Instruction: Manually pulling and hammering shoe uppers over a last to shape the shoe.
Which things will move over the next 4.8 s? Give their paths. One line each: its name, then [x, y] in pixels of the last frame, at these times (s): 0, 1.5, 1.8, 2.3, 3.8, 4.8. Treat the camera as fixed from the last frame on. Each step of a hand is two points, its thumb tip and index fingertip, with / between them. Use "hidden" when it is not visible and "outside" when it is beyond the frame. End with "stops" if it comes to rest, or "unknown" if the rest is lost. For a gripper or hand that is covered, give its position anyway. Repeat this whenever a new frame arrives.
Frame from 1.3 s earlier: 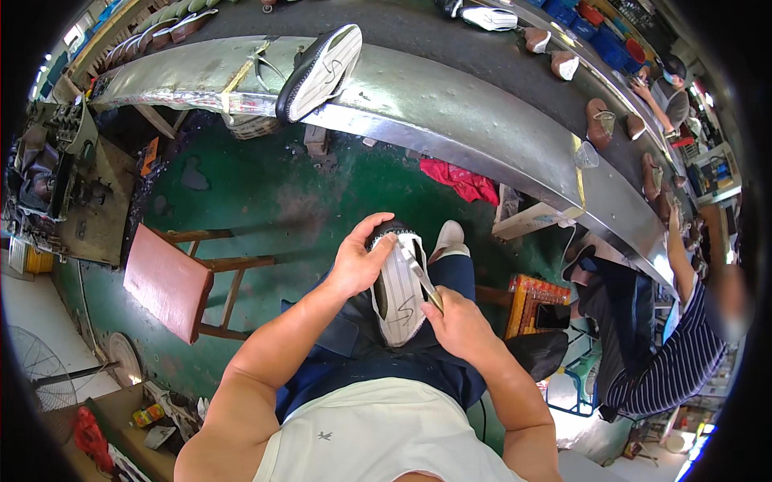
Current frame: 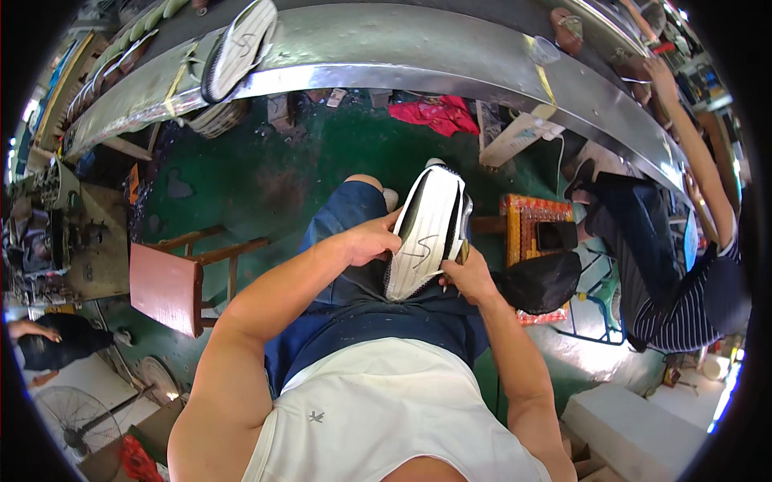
metal lasting pliers: [462, 241] [436, 222] [454, 219] [436, 211] [450, 254] [442, 235]
left hand: [404, 255]/[417, 220] [397, 228]/[390, 205] [409, 235]/[413, 206] [407, 243]/[406, 213] [396, 232]/[400, 223] [411, 206]/[412, 195]
right hand: [443, 260]/[444, 254] [449, 246]/[454, 230] [465, 242]/[469, 245] [447, 222]/[457, 232] [461, 283]/[461, 254] [446, 251]/[447, 243]

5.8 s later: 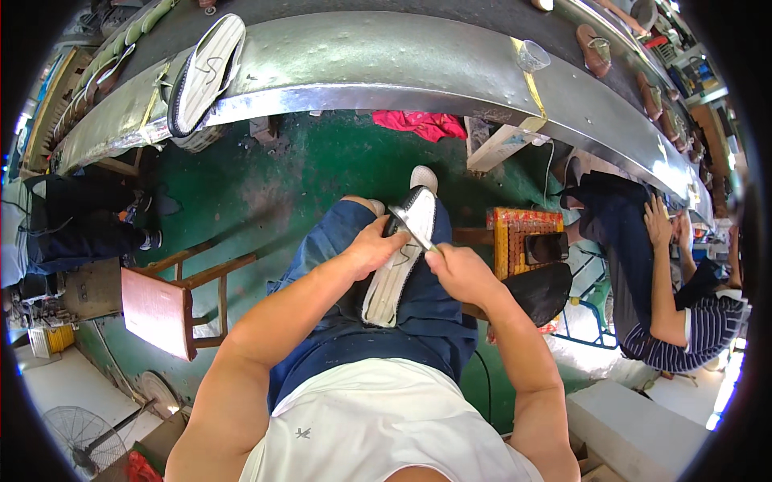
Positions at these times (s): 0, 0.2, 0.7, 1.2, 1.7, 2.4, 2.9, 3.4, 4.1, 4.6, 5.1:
black shoe on a last with white insole: [398, 258] [392, 257] [396, 259] [388, 254] [396, 258] [404, 262] [401, 263] [383, 240] [331, 29] [360, 3] outside
metal lasting pliers: [417, 234] [443, 250] [402, 282] [401, 288] [403, 317] [411, 333] [416, 293] [454, 287] [450, 280] stops
left hand: [407, 231]/[396, 221] [404, 235]/[397, 226] [409, 238]/[402, 229] [387, 255]/[392, 221] [396, 258]/[383, 225] [385, 291]/[368, 243] [386, 293]/[374, 247] [342, 202]/[395, 210] [338, 52]/[311, 33] [376, 43]/[330, 16] outside
right hand: [432, 248]/[438, 260] [442, 274]/[449, 285] [430, 312]/[431, 289] [411, 309]/[417, 296] [420, 332]/[428, 319] [433, 345]/[436, 339] [426, 313]/[432, 317] [457, 294]/[441, 305] [458, 283]/[438, 299] stops

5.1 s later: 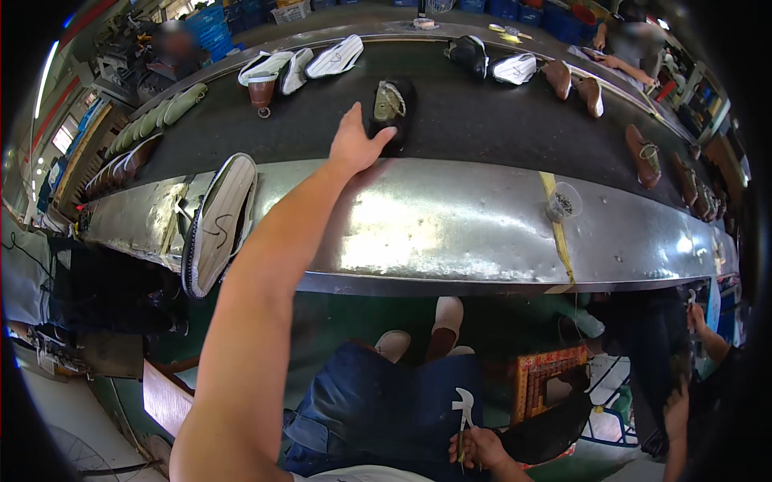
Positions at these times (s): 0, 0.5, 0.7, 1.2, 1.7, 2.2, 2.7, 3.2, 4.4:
black shoe on a last with white insole: [220, 224] [221, 220] [219, 239] [331, 445] [336, 462] [340, 446] [338, 442] [344, 438] [421, 429]
metal lasting pliers: [463, 423] [460, 420] [460, 421] [439, 436] [379, 459] [386, 416] [374, 419] [379, 417] [448, 454]
left hand: [386, 130]/[354, 109] [247, 167]/[230, 162] [253, 177]/[246, 154] [324, 421]/[306, 362] [330, 430]/[327, 391] [334, 406]/[334, 380] [330, 405]/[329, 381] [336, 398]/[334, 371] [395, 446]/[422, 413]
right hand: [476, 426]/[452, 442] [470, 424]/[448, 438] [468, 426]/[447, 438] [431, 466]/[431, 455] outside/[373, 473] [385, 442]/[392, 435] [379, 443]/[389, 428] [380, 449]/[382, 445] [454, 476]/[461, 458]

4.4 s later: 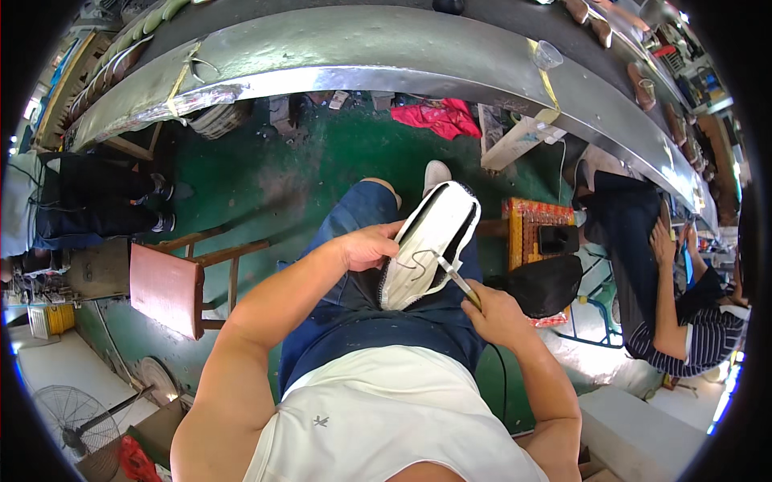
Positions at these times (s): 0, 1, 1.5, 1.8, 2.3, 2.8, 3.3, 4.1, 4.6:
metal lasting pliers: [457, 278] [435, 271] [437, 279] [425, 278] [440, 279] [444, 281] [438, 262] [448, 232] [443, 234]
left hand: [405, 261]/[428, 232] [412, 290]/[407, 237] [410, 288]/[409, 239] [410, 289]/[409, 240] [414, 289]/[403, 232] [417, 289]/[408, 231] [394, 231]/[407, 234] [407, 229]/[409, 217] [405, 228]/[404, 211]
right hand: [465, 304]/[470, 285] [463, 287]/[466, 278] [450, 296]/[450, 283] [449, 301]/[451, 286] [476, 304]/[467, 273] [476, 303]/[471, 270] [456, 291]/[467, 282] [460, 263]/[467, 237] [458, 255]/[463, 246]

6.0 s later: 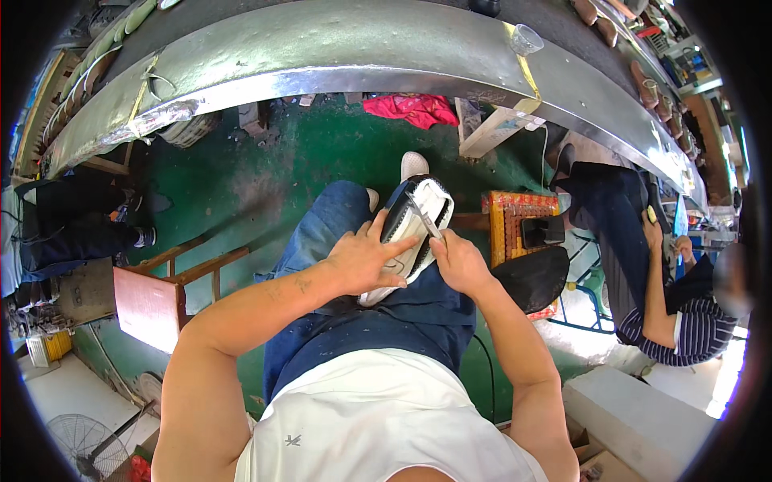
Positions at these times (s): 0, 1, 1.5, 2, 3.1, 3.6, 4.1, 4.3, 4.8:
metal lasting pliers: [428, 223] [444, 218] [442, 221] [434, 204] [429, 207] [432, 207] [436, 218] [434, 217] [449, 241]
left hand: [398, 277]/[410, 235] [400, 197]/[397, 190] [406, 196]/[402, 180] [411, 205]/[399, 180] [405, 209]/[390, 178] [413, 223]/[399, 181] [410, 218]/[391, 178] [411, 218]/[391, 180] [423, 217]/[406, 183]
right hand: [433, 242]/[439, 241] [453, 246]/[461, 220] [446, 239]/[447, 228] [462, 215]/[464, 211] [445, 222]/[449, 212] [458, 214]/[462, 208] [455, 234]/[457, 223] [454, 233]/[454, 217] [464, 258]/[466, 248]

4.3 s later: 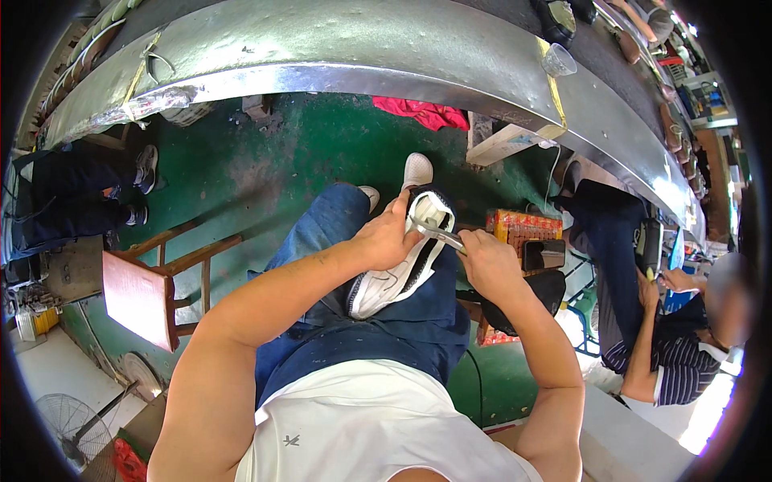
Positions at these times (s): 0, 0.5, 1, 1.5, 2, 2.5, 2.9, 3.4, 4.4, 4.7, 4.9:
black shoe on a last with white insole: [402, 253] [407, 259] [405, 256] [407, 257] [408, 255] [416, 249] [418, 246] [405, 257] [399, 258] stops
metal lasting pliers: [442, 236] [453, 261] [453, 222] [442, 234] [429, 254] [469, 277] [472, 278] [444, 281] [442, 277] [432, 230] [436, 234]
left hand: [417, 235]/[401, 191] [431, 236]/[417, 197] [428, 231]/[414, 195] [427, 237]/[412, 195] [385, 267]/[377, 241] [371, 293]/[381, 233] [457, 236]/[449, 158] [388, 214]/[403, 226] [415, 229]/[406, 218] [421, 236]/[404, 222] [417, 232]/[397, 218]
right hand: [460, 255]/[462, 238] [465, 280]/[469, 270] [456, 247]/[464, 248] [443, 258]/[451, 259] [432, 276]/[439, 278] [461, 291]/[452, 287] [453, 301]/[456, 287] [445, 302]/[450, 283] [444, 289]/[430, 294] [441, 247]/[444, 261] [440, 260]/[446, 271]

